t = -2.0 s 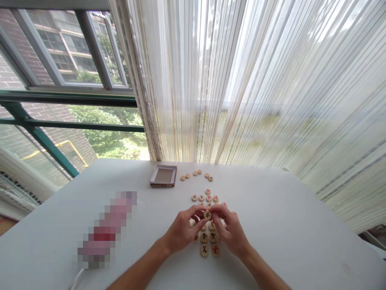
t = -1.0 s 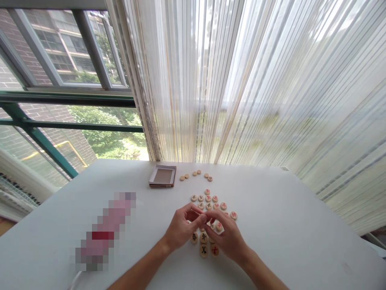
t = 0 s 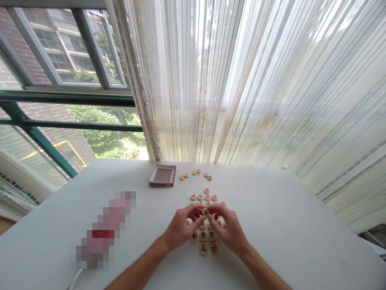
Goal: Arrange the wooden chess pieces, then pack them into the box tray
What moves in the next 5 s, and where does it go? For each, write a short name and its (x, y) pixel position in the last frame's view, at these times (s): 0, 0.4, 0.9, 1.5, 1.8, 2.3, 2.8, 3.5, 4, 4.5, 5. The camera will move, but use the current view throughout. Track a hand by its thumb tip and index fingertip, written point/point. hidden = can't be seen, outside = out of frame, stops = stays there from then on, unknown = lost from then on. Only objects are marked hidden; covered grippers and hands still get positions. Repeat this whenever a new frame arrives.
round wooden chess piece with black character: (205, 212) (204, 218) (201, 209) (192, 198) (196, 186) (199, 187) stops
left hand: (206, 219)/(207, 206) (208, 223)/(210, 214) (204, 216)/(202, 207) (193, 197)/(190, 196) (198, 187)/(197, 182) (202, 185)/(202, 185) (201, 185)/(201, 186) (203, 187)/(202, 186) (204, 188)/(202, 186) (203, 193)/(203, 187) (202, 189)/(202, 187)
right hand: (209, 216)/(207, 210) (207, 216)/(207, 217) (214, 210)/(210, 205) (240, 188)/(238, 186) (239, 189)/(236, 187) (237, 188)/(234, 187) stops

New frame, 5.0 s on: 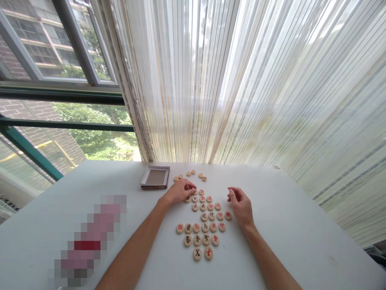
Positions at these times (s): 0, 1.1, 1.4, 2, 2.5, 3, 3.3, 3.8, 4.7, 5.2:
round wooden chess piece with red character: (181, 176) hidden hidden hidden (204, 185) (213, 204) (209, 204) (199, 212) (178, 195) (195, 218)
left hand: (196, 191)/(196, 189) (184, 180)/(186, 173) (183, 181)/(187, 177) (191, 180)/(195, 176) (205, 189)/(208, 184) (218, 209)/(219, 203) (200, 210)/(201, 204) (199, 222)/(199, 209) (180, 200)/(180, 191) (197, 227)/(197, 214)
right hand: (230, 190)/(228, 189) (230, 190)/(228, 189) (230, 189)/(228, 189) (231, 190)/(229, 189) (220, 202)/(218, 196) (217, 203)/(217, 199) (214, 205)/(210, 201) (204, 215)/(202, 211) (226, 196)/(221, 195) (202, 222)/(198, 215)

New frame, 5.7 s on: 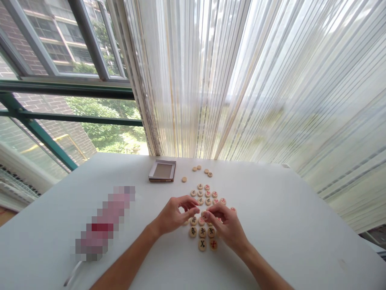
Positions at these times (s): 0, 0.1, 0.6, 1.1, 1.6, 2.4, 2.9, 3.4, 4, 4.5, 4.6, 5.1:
round wooden chess piece with red character: (205, 215) (205, 213) (204, 210) (202, 209) (194, 195) (193, 195) (202, 211) (204, 215) (198, 205) (193, 201) (193, 200) (189, 193)
left hand: (200, 211)/(200, 207) (196, 204)/(197, 204) (198, 207)/(199, 206) (203, 214)/(204, 207) (193, 199)/(194, 193) (192, 199)/(195, 192) (202, 216)/(206, 205) (206, 226)/(209, 219) (200, 213)/(200, 203) (195, 202)/(193, 198) (194, 201)/(193, 198) (187, 192)/(190, 188)
right hand: (206, 214)/(207, 216) (207, 213)/(208, 214) (206, 213)/(205, 210) (205, 215)/(203, 210) (219, 202)/(216, 198) (217, 202)/(214, 201) (209, 211)/(207, 206) (204, 216)/(205, 218) (210, 209)/(206, 207) (224, 196)/(220, 195) (228, 194)/(224, 193) (233, 191)/(230, 190)

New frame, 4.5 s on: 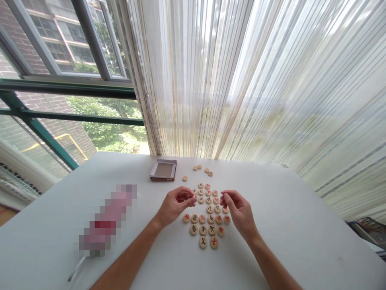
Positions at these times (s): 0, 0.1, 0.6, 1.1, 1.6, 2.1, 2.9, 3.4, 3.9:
round wooden chess piece with red character: (194, 199) (194, 198) (190, 192) (195, 196) (202, 211) (190, 197) (188, 207) stops
left hand: (196, 200)/(194, 196) (196, 199)/(194, 196) (188, 190)/(191, 187) (195, 201)/(198, 193) (206, 218)/(207, 210) (191, 198)/(190, 198) (190, 204)/(190, 204) (183, 188)/(185, 189) (189, 180)/(192, 177)
right hand: (225, 194)/(221, 194) (228, 193)/(224, 192) (234, 190)/(230, 189) (219, 201)/(216, 199) (207, 212)/(206, 211) (214, 205)/(212, 204) (216, 203)/(213, 203) (234, 188)/(233, 187) (239, 185)/(237, 185)

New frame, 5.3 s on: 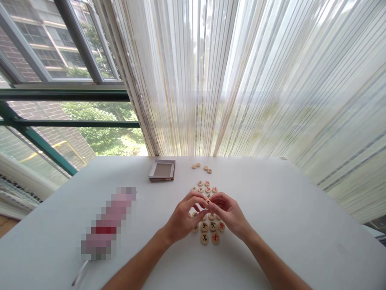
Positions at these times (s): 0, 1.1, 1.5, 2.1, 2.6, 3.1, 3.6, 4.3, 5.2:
left hand: (208, 211)/(209, 207) (205, 209)/(205, 199) (206, 212)/(206, 201) (206, 213)/(207, 202) (207, 216)/(209, 204) (202, 206)/(203, 196) (205, 210)/(207, 200) (201, 202)/(205, 203) (205, 210)/(207, 202)
right hand: (211, 205)/(210, 202) (211, 202)/(208, 201) (208, 208)/(206, 203) (208, 208)/(206, 205) (208, 206)/(208, 209) (217, 197)/(213, 194) (209, 206)/(208, 204) (205, 212)/(204, 207) (207, 208)/(205, 204)

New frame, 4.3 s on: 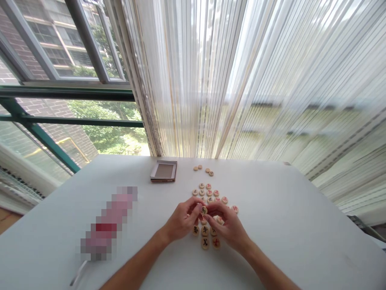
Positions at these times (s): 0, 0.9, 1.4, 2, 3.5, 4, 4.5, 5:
left hand: (203, 205)/(206, 206) (207, 214)/(208, 206) (209, 220)/(211, 212) (206, 213)/(209, 203) (206, 213)/(209, 202) (209, 217)/(210, 209) (205, 216)/(207, 208) (203, 211)/(205, 203)
right hand: (207, 216)/(205, 210) (209, 211)/(207, 207) (209, 211)/(209, 213) (209, 212)/(207, 206) (209, 211)/(207, 207) (208, 212)/(209, 210) (212, 208)/(209, 208) (216, 204)/(214, 203)

